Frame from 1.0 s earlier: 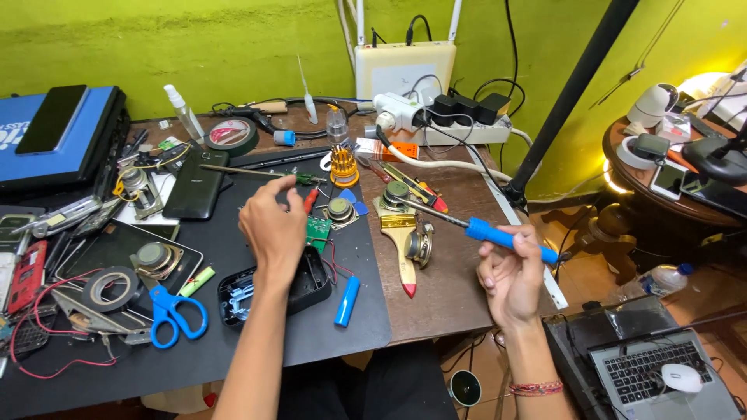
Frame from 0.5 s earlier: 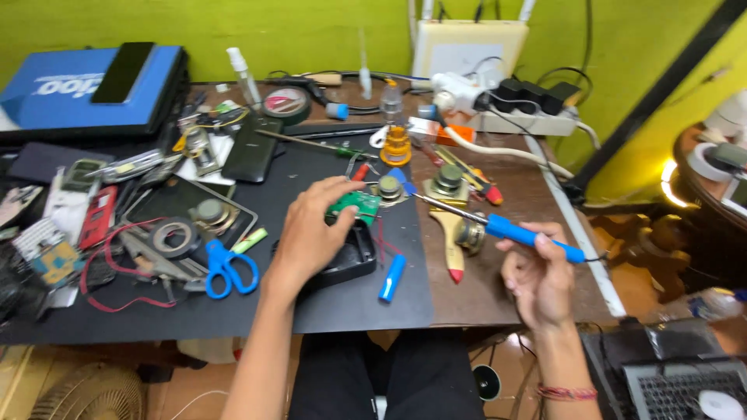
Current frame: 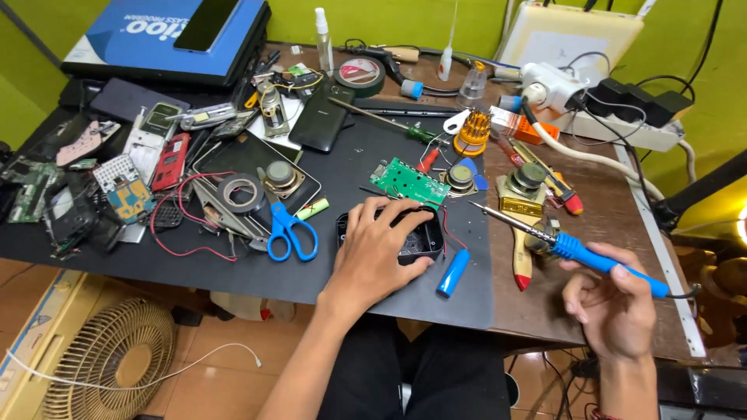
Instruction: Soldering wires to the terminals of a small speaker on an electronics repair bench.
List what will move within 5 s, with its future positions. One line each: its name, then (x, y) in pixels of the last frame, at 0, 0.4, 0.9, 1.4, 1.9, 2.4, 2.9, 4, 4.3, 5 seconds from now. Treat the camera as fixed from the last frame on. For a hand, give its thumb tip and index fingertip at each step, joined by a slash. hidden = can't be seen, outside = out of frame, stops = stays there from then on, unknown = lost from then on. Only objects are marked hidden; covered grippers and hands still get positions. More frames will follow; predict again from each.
blue soldering iron: (568, 246) (572, 245) (574, 245) (583, 243) (629, 239) (639, 242) (603, 224) (600, 225) (586, 226) (617, 230)
green circuit board: (410, 183) (410, 183) (410, 183) (428, 187) (429, 195) (437, 192) stops
thin black wire: (442, 233) (442, 233) (442, 233) (481, 227) (526, 221) (527, 232) (558, 243) (532, 243) (517, 243) (541, 237)
thin red wire: (448, 228) (448, 228) (448, 228) (462, 206) (468, 204) (474, 203) (503, 199) (518, 205) (501, 206) (537, 207)
left hand: (427, 260)/(429, 215) (426, 258)/(432, 229) (436, 265)/(454, 247) (486, 236)/(485, 233) (522, 238)/(531, 207) (543, 244)/(551, 231) (553, 247)/(561, 244) (487, 219)/(520, 210) (480, 218)/(490, 202) (539, 217)/(544, 214)
right hand: (614, 270)/(590, 248) (620, 266)/(596, 247) (621, 265)/(596, 245) (637, 267)/(609, 239) (683, 271)/(659, 244) (695, 272)/(671, 247) (582, 269)/(615, 262) (566, 265)/(608, 260) (554, 270)/(594, 260) (587, 271)/(631, 265)

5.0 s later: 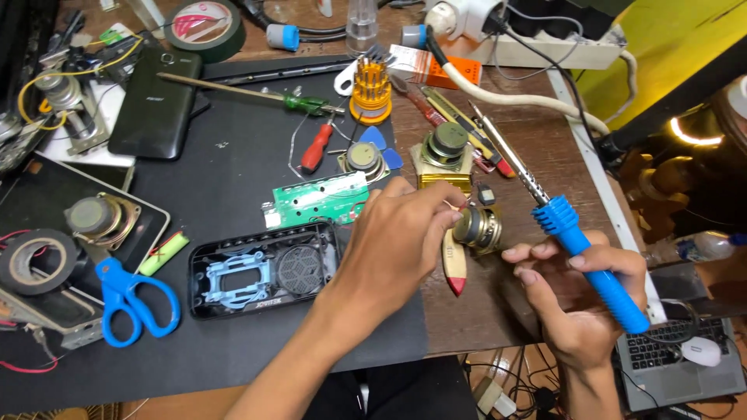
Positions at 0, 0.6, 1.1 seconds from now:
blue soldering iron: (556, 216) (550, 197) (540, 204)
thin black wire: (460, 247) (486, 239) (479, 245)
thin red wire: (449, 207) (492, 229) (484, 237)
left hand: (456, 215)/(462, 209) (485, 234)/(486, 233) (481, 237)/(480, 240)
right hand: (524, 274)/(577, 266) (498, 251)/(554, 247) (491, 254)/(544, 254)

